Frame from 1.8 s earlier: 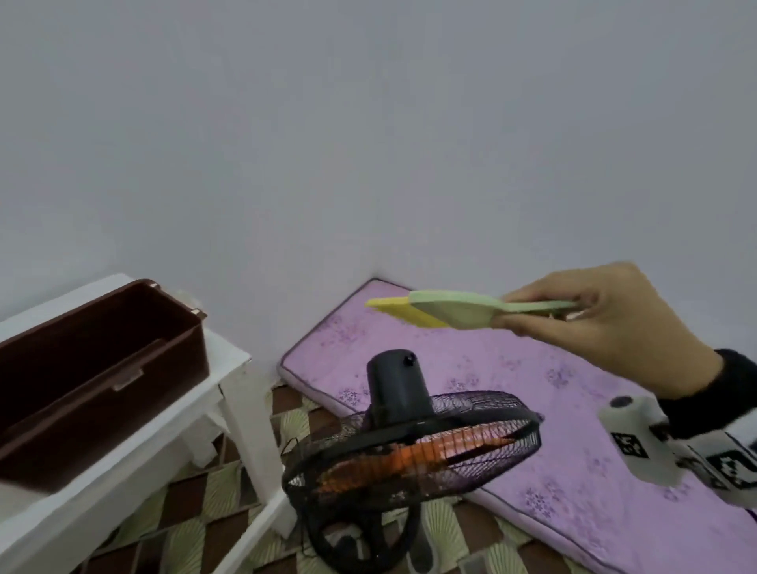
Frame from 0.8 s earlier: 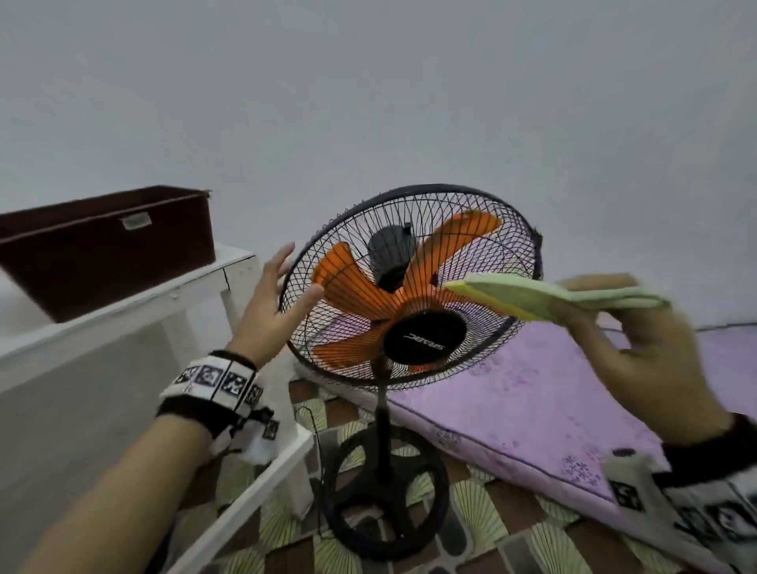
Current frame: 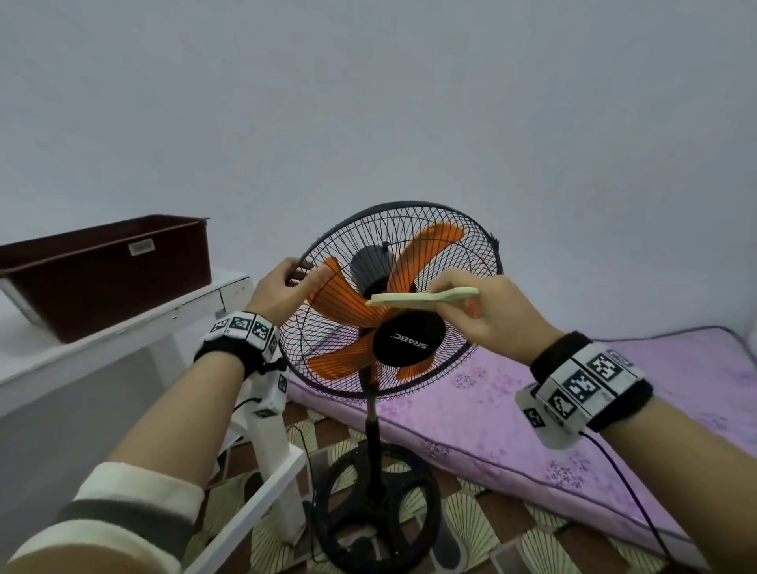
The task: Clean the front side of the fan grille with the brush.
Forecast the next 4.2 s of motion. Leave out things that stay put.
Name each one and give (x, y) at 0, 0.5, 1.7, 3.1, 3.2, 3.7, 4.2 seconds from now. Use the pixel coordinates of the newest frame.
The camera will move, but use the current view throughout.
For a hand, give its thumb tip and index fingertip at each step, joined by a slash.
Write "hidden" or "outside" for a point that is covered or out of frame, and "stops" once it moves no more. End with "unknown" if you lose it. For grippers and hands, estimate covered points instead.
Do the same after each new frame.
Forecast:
green hand brush with yellow bristles: (412, 299) (399, 293) (397, 239) (342, 340) (341, 348) (331, 342) (290, 301)
left hand: (327, 266)/(317, 269) (319, 258)/(316, 263) (314, 261)/(314, 267) (335, 360)/(323, 346) (337, 362)/(305, 331) (327, 363)/(269, 311) (282, 328)/(252, 315)
right hand: (434, 299)/(429, 296) (412, 285)/(403, 279) (427, 225)/(413, 219) (409, 276)/(435, 210) (408, 278)/(437, 211) (407, 277)/(436, 213) (416, 275)/(446, 214)

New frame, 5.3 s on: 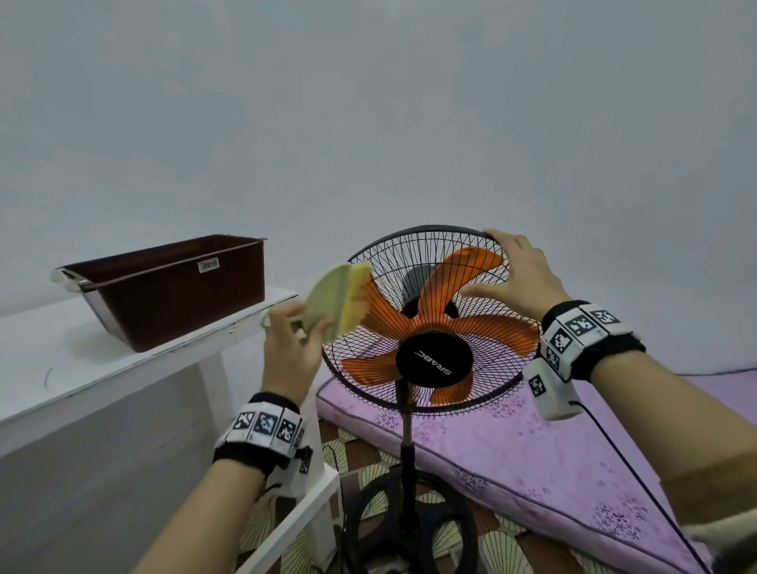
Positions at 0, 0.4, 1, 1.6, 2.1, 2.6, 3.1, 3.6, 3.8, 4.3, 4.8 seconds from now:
green hand brush with yellow bristles: (332, 301) (311, 309) (375, 392) (363, 387) (331, 378) (328, 378) (303, 381) (360, 413) (366, 408) (394, 416) (409, 404)
left hand: (327, 323)/(304, 305) (309, 328)/(282, 313) (381, 409)/(351, 408) (369, 406)/(339, 406) (343, 399)/(307, 403) (334, 399)/(300, 402) (312, 388)/(286, 395) (352, 435)/(317, 401) (352, 424)/(317, 368) (379, 420)/(381, 402) (388, 429)/(392, 412)
right hand: (458, 290)/(485, 232) (461, 292)/(490, 235) (463, 297)/(494, 241) (465, 294)/(500, 241) (467, 290)/(502, 239) (465, 289)/(499, 239) (463, 289)/(500, 240) (468, 291)/(502, 241) (467, 292)/(503, 242) (471, 294)/(507, 244) (473, 296)/(507, 245)

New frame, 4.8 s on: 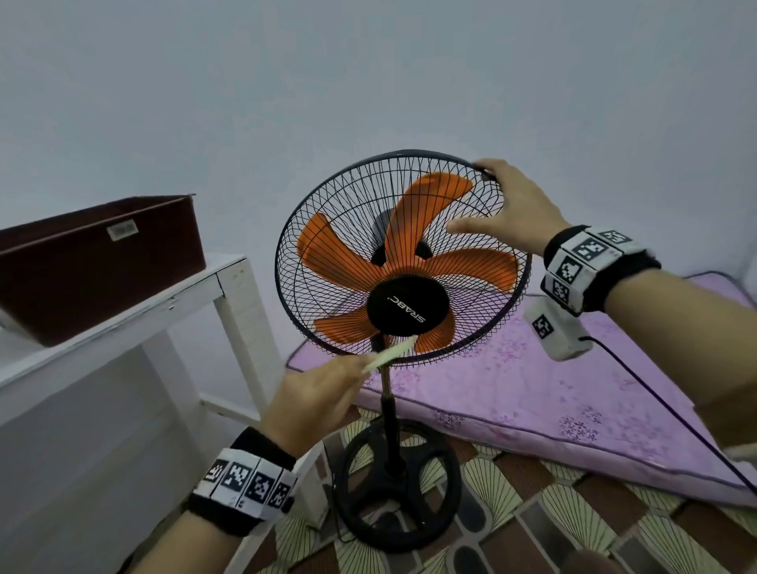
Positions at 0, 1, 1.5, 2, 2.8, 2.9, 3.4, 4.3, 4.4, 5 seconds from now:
green hand brush with yellow bristles: (388, 354) (326, 406) (330, 389) (347, 366) (435, 305) (460, 284) (509, 349) (498, 312) (484, 311) (461, 342)
black pedestal fan with orange blades: (405, 277) (394, 280) (395, 280) (390, 280) (455, 282) (455, 282) (441, 279) (426, 265) stops
left hand: (368, 384)/(370, 364) (319, 411)/(314, 426) (323, 399)/(323, 413) (338, 385)/(339, 399) (446, 269)/(428, 213) (472, 227)/(445, 172) (416, 194)/(393, 161) (382, 185)/(360, 168) (383, 186)/(359, 169) (386, 190)/(361, 170)
right hand: (444, 226)/(474, 167) (436, 226)/(467, 166) (439, 230)/(469, 169) (436, 230)/(467, 171) (433, 301)/(427, 246) (463, 283)/(456, 245) (529, 345)/(541, 334) (518, 324)/(519, 324) (503, 323)/(503, 324) (474, 352)/(468, 355)

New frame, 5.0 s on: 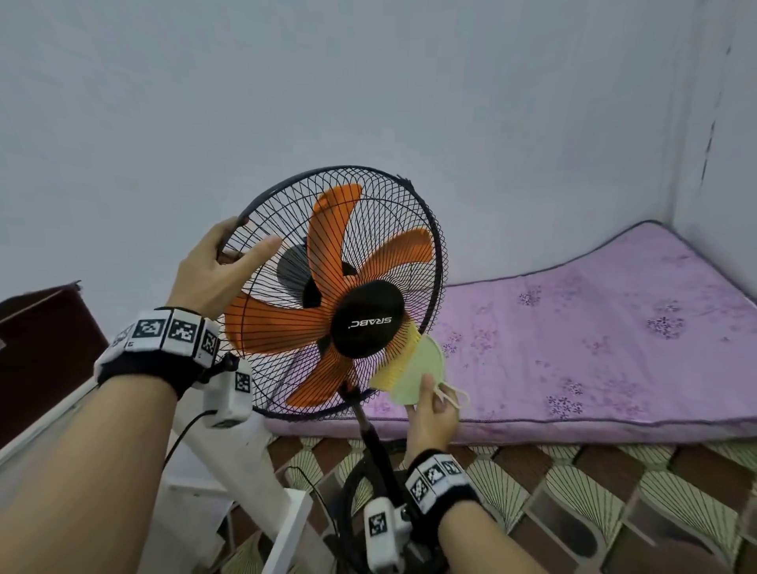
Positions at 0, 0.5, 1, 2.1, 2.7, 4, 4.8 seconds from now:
green hand brush with yellow bristles: (413, 368) (431, 344) (455, 297) (442, 231) (447, 294) (398, 146) (435, 172)
black pedestal fan with orange blades: (343, 308) (339, 309) (341, 312) (344, 321) (344, 318) (345, 325) (350, 322)
left hand: (276, 238)/(252, 219) (266, 241)/(244, 221) (264, 249)/(240, 225) (263, 260)/(241, 231) (262, 257)/(241, 230) (255, 274)/(235, 235) (268, 272)/(245, 236)
right hand: (427, 376)/(422, 381) (450, 349)/(445, 357) (476, 305)/(489, 286) (472, 231)/(477, 226) (475, 296)/(475, 294) (425, 139)/(426, 130) (455, 149)/(461, 153)

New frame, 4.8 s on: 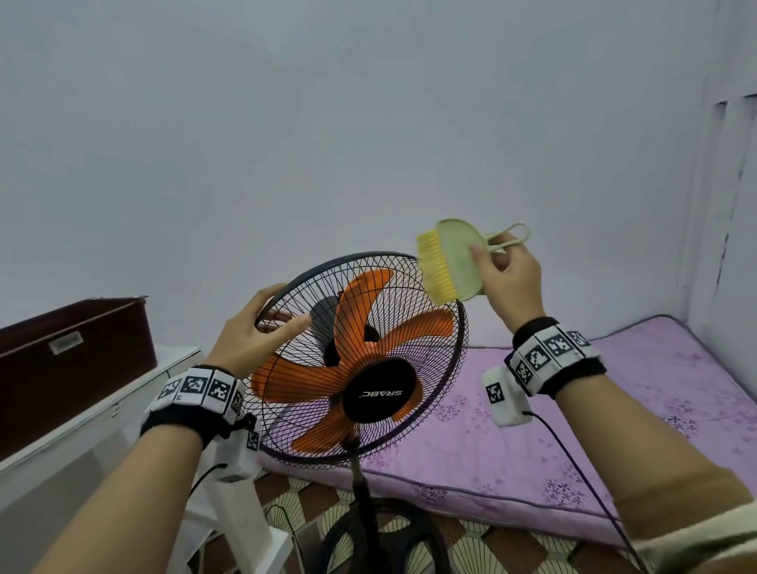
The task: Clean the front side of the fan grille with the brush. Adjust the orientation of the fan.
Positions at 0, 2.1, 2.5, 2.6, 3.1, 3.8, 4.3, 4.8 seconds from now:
black pedestal fan with orange blades: (363, 369) (392, 363) hidden hidden hidden hidden hidden hidden

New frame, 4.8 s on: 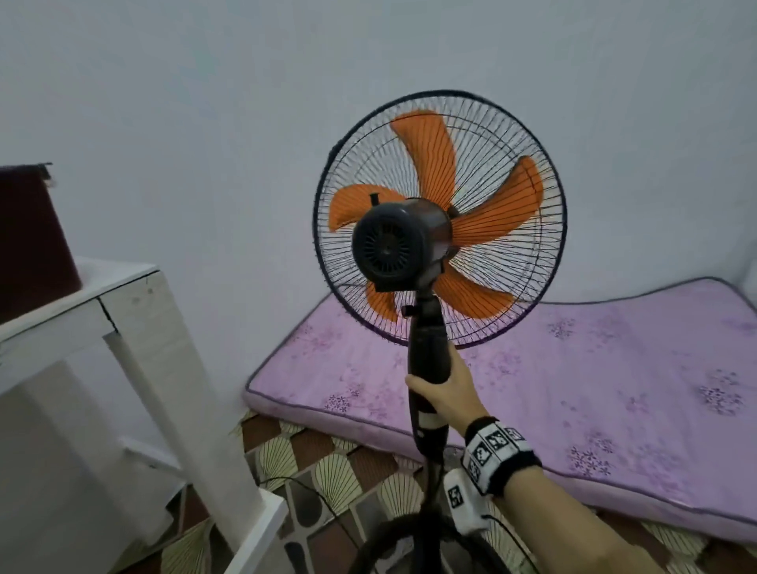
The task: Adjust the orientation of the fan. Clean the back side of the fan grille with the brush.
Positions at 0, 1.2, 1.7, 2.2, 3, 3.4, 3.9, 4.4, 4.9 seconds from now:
green hand brush with yellow bristles: hidden hidden hidden hidden (451, 180) (428, 192) (443, 224) (437, 218) (455, 204)

